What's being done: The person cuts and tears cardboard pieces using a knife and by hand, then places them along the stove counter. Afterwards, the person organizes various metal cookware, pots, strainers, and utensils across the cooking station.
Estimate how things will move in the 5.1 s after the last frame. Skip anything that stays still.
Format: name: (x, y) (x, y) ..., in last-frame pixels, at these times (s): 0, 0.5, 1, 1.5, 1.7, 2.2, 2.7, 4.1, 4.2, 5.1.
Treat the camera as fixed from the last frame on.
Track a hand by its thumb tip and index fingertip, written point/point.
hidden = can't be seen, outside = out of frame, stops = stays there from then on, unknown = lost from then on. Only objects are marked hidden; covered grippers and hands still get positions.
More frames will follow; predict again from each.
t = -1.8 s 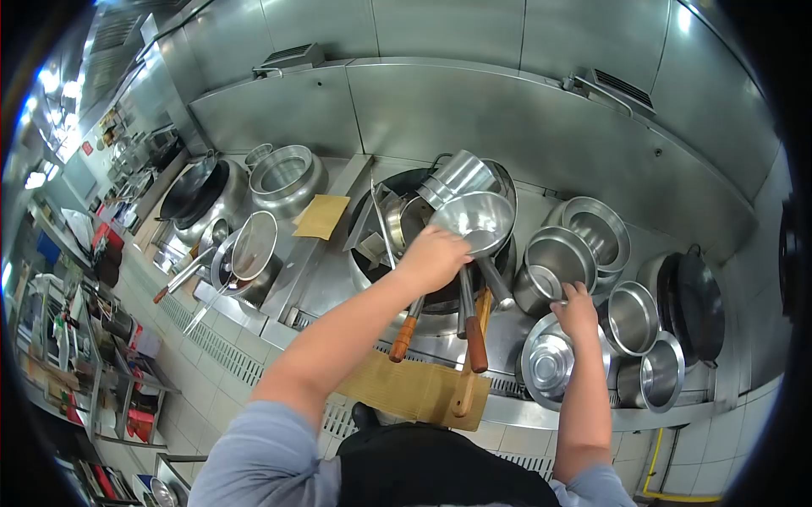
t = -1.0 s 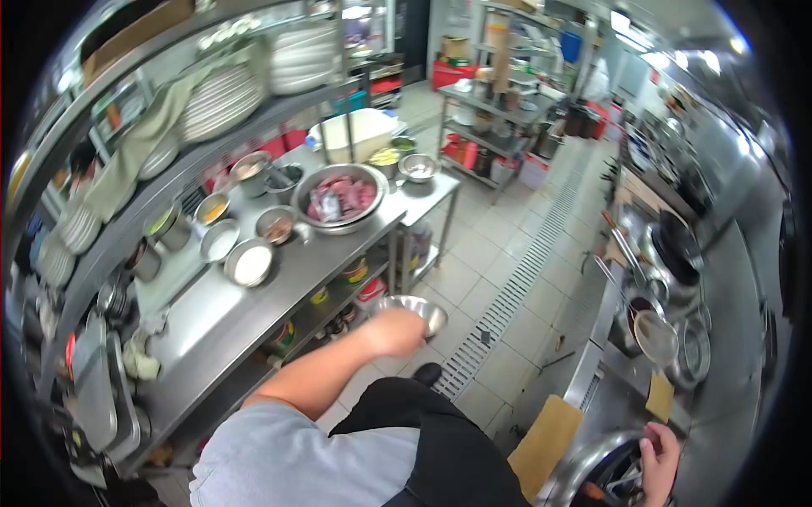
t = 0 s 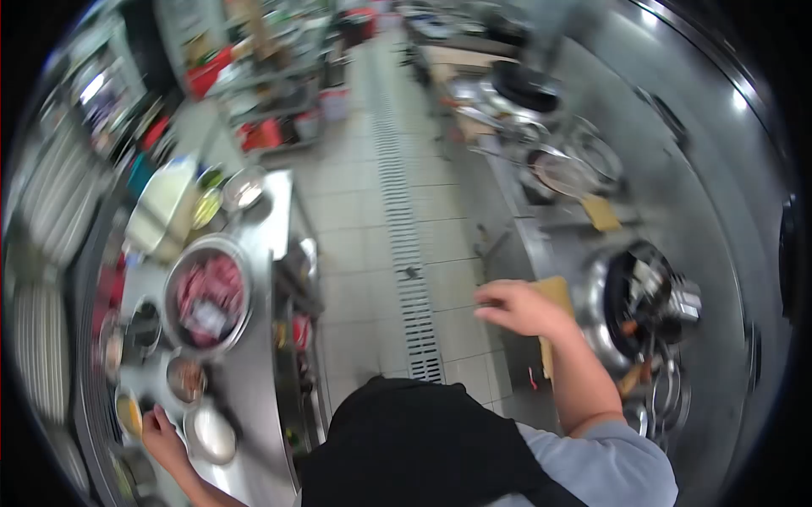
rectangular steel stand with two feet: (636, 256) (636, 256) (636, 256) (636, 256) (636, 256) (645, 245) (619, 198) (565, 353) stops
long yellow-brown sheet: (554, 317) (554, 317) (554, 317) (554, 317) (554, 317) (554, 317) (554, 317) (570, 347) stops
left hand: (166, 405)/(170, 416) (472, 354)/(470, 335) (570, 346)/(569, 331) (590, 301)/(587, 295) (606, 275)/(600, 272) (649, 236)/(645, 240) (604, 181)/(609, 194) (548, 310)/(570, 306) (551, 314)/(573, 311) (546, 312)/(570, 303)
right hand: (481, 315)/(481, 300) (546, 384)/(544, 373) (621, 375)/(617, 365) (635, 326)/(633, 322) (644, 290)/(644, 291) (617, 288)/(618, 291) (612, 288)/(614, 290) (562, 352)/(583, 337) stops

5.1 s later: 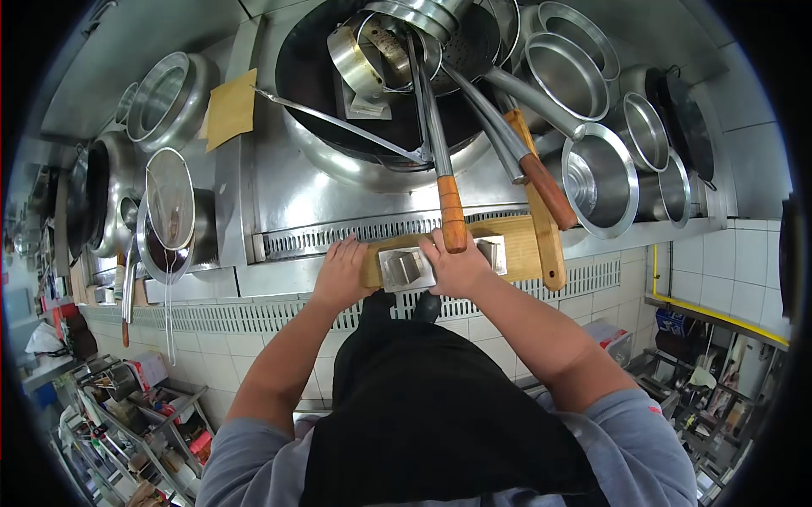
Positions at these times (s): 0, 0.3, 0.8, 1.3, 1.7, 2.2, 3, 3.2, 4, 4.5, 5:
rectangular steel stand with two feet: (440, 264) (438, 259) (434, 260) (437, 259) (441, 259) (442, 261) (466, 260) (466, 258) (443, 267) (436, 263) (443, 259)
long yellow-brown sheet: (435, 251) (444, 260) (491, 255) (500, 253) (495, 255) (465, 255) (490, 253) (487, 249) (462, 246) (478, 243) (509, 251)
left hand: (375, 288)/(367, 243) (375, 290)/(364, 243) (401, 290)/(390, 237) (387, 288)/(376, 246) (385, 284)/(376, 245) (374, 287)/(366, 242) (386, 283)/(377, 244) (386, 283)/(378, 245) (384, 282)/(378, 244) (382, 285)/(373, 239) (400, 283)/(390, 241)
right hand: (435, 287)/(425, 238) (427, 286)/(421, 242) (435, 284)/(427, 239) (449, 264)/(437, 238) (453, 267)/(440, 242) (448, 272)/(433, 235) (476, 263)/(463, 238) (474, 260)/(462, 238) (453, 267)/(442, 244) (445, 265)/(427, 238) (444, 263)/(426, 244)

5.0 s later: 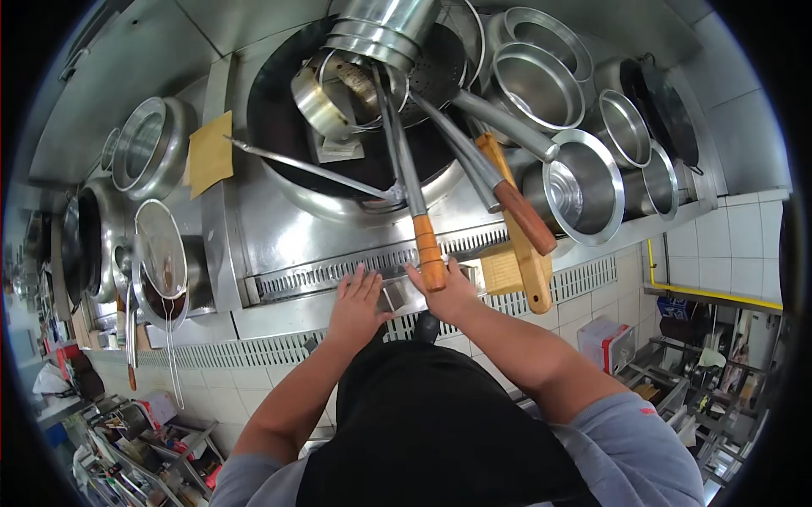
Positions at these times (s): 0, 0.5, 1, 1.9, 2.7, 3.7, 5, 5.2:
stack of steel canisters: (384, 28) (384, 28) (384, 28) (384, 28) outside (231, 351) (249, 289) (250, 293)
left hand: (391, 316)/(377, 276) (398, 318)/(382, 276) (397, 318)/(380, 279) (335, 291)/(319, 265) outside (262, 383)/(257, 377) (208, 328)/(197, 307) (212, 325)/(201, 301)
right hand: (432, 291)/(413, 274) (471, 317)/(462, 269) (519, 288)/(519, 252) (464, 360)/(462, 341) (476, 370)/(482, 355) (301, 400)/(291, 379) (273, 291)/(277, 278) (275, 296)/(284, 288)

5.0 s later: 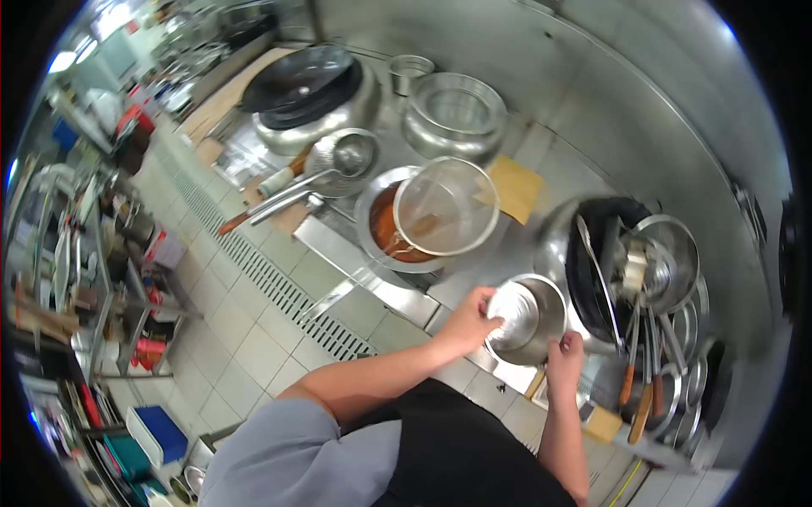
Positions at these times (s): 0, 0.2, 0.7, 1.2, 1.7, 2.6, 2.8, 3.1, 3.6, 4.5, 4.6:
stack of steel canisters: (525, 319) (527, 324) (560, 431) (608, 489) (658, 461) (680, 436) (686, 439) (682, 447) (691, 436) (722, 396) (726, 399)
black two-handled wok: (710, 387) (710, 387) (710, 387) (710, 387) (710, 387) (730, 383) (737, 374) (742, 355) (737, 378) (719, 389) (719, 389)
left hand: (501, 320)/(496, 295) (502, 320)/(500, 294) (580, 428)/(589, 413) (622, 494)/(630, 477) (652, 464)/(656, 451) (683, 457)/(682, 444) (688, 460)/(688, 448) (683, 471)/(683, 458) (693, 462)/(693, 448) (727, 405)/(719, 404) (732, 409)/(725, 398)
right hand: (550, 338)/(558, 333) (558, 344)/(565, 344) (567, 443)/(570, 444) (616, 495)/(613, 489) (678, 480)/(684, 471) (733, 414)/(728, 421) (756, 389)/(752, 396) (769, 355)/(768, 359) (744, 404)/(739, 410) (691, 463)/(694, 462) (690, 463)/(692, 461)

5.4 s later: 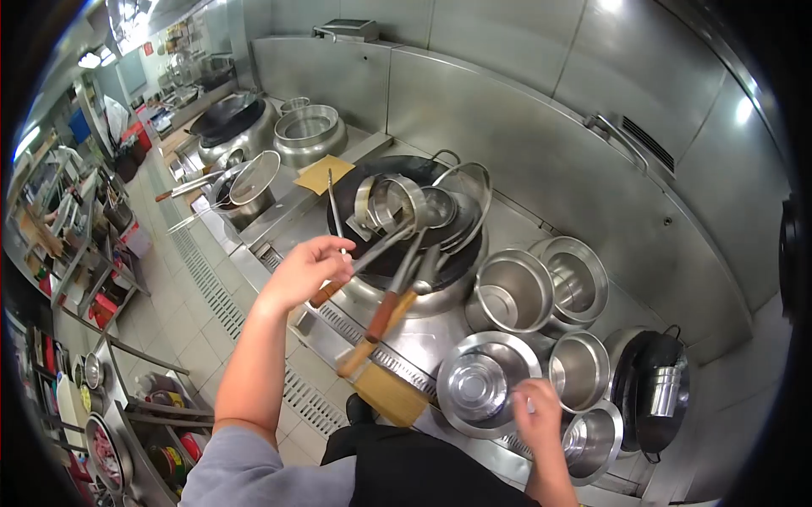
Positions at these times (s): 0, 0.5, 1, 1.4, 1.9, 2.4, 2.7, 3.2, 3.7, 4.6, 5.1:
wide notched metal ring: (386, 204) (393, 206) (386, 126) (274, 198) (263, 227) (248, 256) (245, 267) (230, 244) (196, 246) (318, 316) (596, 448)
smooth steel ring: (430, 208) (430, 208) (430, 208) (430, 208) (434, 205) (437, 205) (456, 184) (406, 108) (288, 243) (289, 250) (291, 250)
left hand: (349, 261)/(357, 251) (382, 188)/(378, 193) (382, 131)/(374, 119) (254, 220)/(253, 202) (245, 246)/(243, 234) (230, 268)/(227, 257) (227, 278)/(224, 263) (212, 258)/(209, 244) (184, 258)/(179, 249) (284, 241)/(287, 234) (275, 287)/(278, 284)
right hand: (518, 394)/(518, 393) (430, 382)/(434, 380) (440, 364)/(443, 364) (395, 233)/(405, 233) (399, 207)/(407, 209) (399, 207)/(408, 210) (466, 166)/(463, 167) (413, 104)/(401, 106) (299, 224)/(295, 228) (279, 391)/(320, 380) (560, 460)/(568, 472)

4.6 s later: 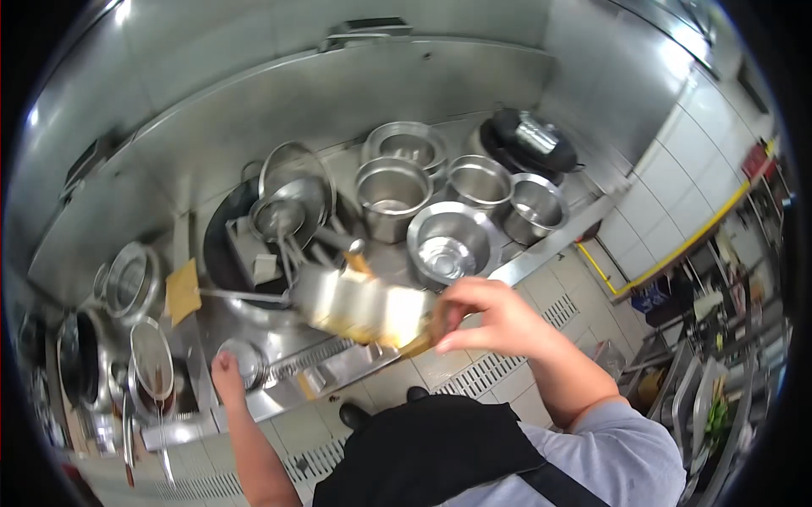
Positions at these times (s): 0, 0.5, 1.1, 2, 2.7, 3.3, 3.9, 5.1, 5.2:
wide notched metal ring: (364, 308) (548, 189) (543, 129) hidden hidden hidden hidden (455, 137) (455, 137)
V-shaped metal rack: (244, 295) (244, 295) (244, 295) (244, 295) (228, 290) (208, 397) (298, 347) (303, 354) (303, 354)
rectangular steel stand with two feet: (254, 251) (254, 251) (254, 251) (254, 251) (254, 251) (254, 251) (254, 251) (246, 247) (260, 218)
left hand: (234, 356)/(228, 351) (280, 385)/(277, 381) (282, 450)/(279, 449) (288, 336)/(280, 327) (218, 290)/(216, 288) (193, 398)/(196, 390) (268, 355)/(269, 342) (246, 377)/(247, 373) (245, 368)/(244, 364)
right hand: (440, 350)/(438, 308) (543, 214)/(555, 214) (549, 138)/(559, 132) (448, 267)/(439, 262) (282, 315)/(268, 282) (267, 415)/(243, 395) (351, 361)/(338, 341) (243, 225)/(259, 222) (259, 186)/(277, 184)

